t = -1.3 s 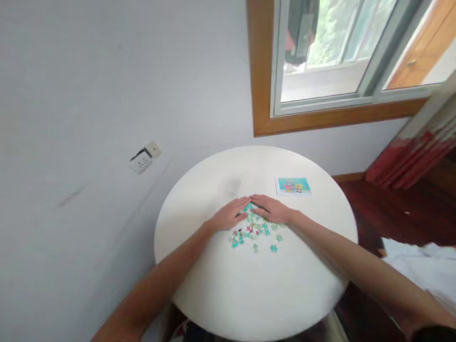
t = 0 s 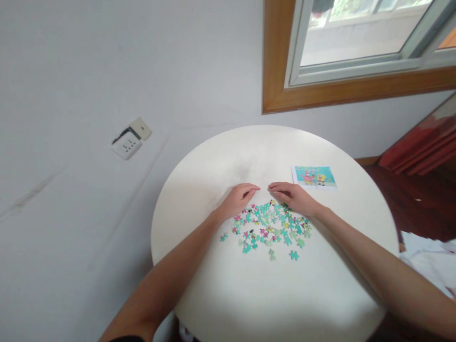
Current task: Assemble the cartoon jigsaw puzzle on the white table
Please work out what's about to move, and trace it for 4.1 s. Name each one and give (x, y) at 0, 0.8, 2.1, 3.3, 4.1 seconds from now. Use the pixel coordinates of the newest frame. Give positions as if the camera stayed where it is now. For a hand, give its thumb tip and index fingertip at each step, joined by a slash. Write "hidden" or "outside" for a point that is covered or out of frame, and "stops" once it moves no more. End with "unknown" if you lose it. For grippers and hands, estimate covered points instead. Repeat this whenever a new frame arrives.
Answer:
left hand: (255, 191)/(262, 191) (254, 189)/(258, 190) (257, 192)/(260, 191) (247, 195)/(247, 188) (247, 194)/(247, 189)
right hand: (275, 194)/(268, 194) (273, 263)/(271, 258) (271, 221)/(264, 224) (281, 179)/(277, 178) (293, 171)/(288, 170)

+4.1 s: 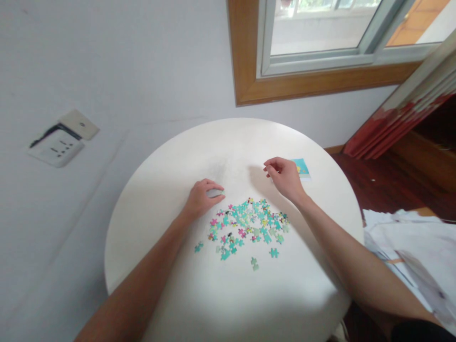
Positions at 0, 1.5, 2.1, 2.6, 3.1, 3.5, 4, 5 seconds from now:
pale green jigsaw piece: hidden hidden (281, 224) (258, 191) (231, 189) (229, 193) stops
right hand: (268, 167)/(264, 167) (293, 231)/(285, 232) (293, 242)/(288, 242) (258, 188)/(257, 191) (236, 188)/(234, 192) (234, 190)/(232, 192) (234, 186)/(233, 188) (235, 192)/(231, 191)

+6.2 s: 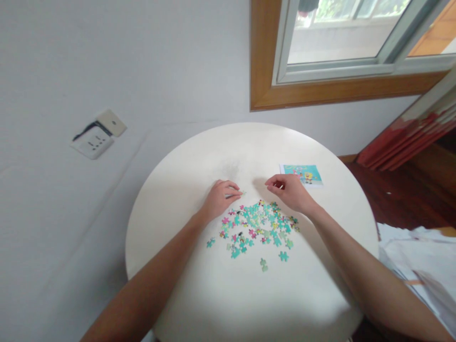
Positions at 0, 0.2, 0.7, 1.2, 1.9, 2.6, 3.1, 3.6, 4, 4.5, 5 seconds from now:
right hand: (268, 187)/(266, 189) (266, 191)/(264, 193) (269, 189)/(266, 191) (269, 189)/(266, 191) (270, 187)/(268, 190) (269, 190)/(267, 191) (270, 189)/(268, 191) (274, 186)/(271, 190) (275, 186)/(271, 189) (243, 222)/(244, 221) (247, 223)/(245, 226)

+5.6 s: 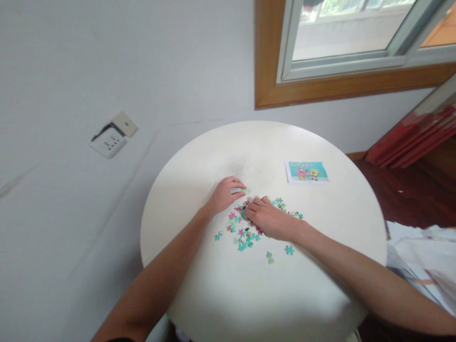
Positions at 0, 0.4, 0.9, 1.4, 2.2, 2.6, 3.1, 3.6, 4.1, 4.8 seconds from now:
pale green jigsaw piece with a dark mark: (246, 209) (247, 206) (255, 193) stops
right hand: (256, 220)/(250, 222) (256, 211)/(252, 216) (258, 191)/(255, 195) (260, 188)/(256, 190) (279, 179)/(275, 181) (267, 192)/(260, 195) (269, 199)/(253, 193) (269, 189)/(261, 190) stops

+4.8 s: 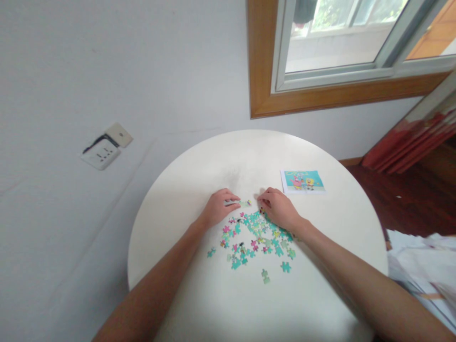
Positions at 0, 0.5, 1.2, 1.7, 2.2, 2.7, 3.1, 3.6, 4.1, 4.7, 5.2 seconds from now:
right hand: (263, 202)/(257, 204) (260, 211)/(247, 209) (260, 212)/(248, 210) (261, 212)/(248, 210) (263, 212)/(247, 209) (265, 203)/(251, 198) (276, 189)/(266, 188) (285, 182)/(277, 181) (267, 251)/(263, 259) (321, 257)/(312, 252) (303, 250)/(296, 248)

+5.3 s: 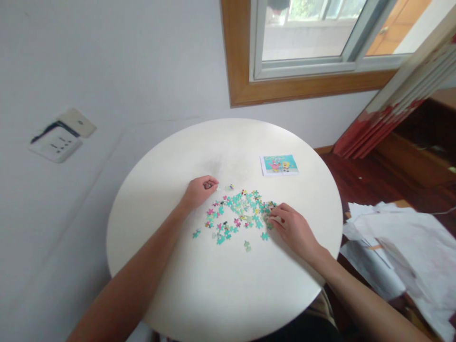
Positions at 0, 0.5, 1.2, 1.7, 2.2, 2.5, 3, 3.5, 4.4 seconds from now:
right hand: (273, 220)/(267, 221) (265, 219)/(264, 221) (267, 220)/(264, 218) (267, 219)/(264, 221) (268, 215)/(262, 219) (278, 206)/(274, 205) (283, 203)/(280, 199) (283, 202)/(279, 200) (247, 216)/(242, 222)

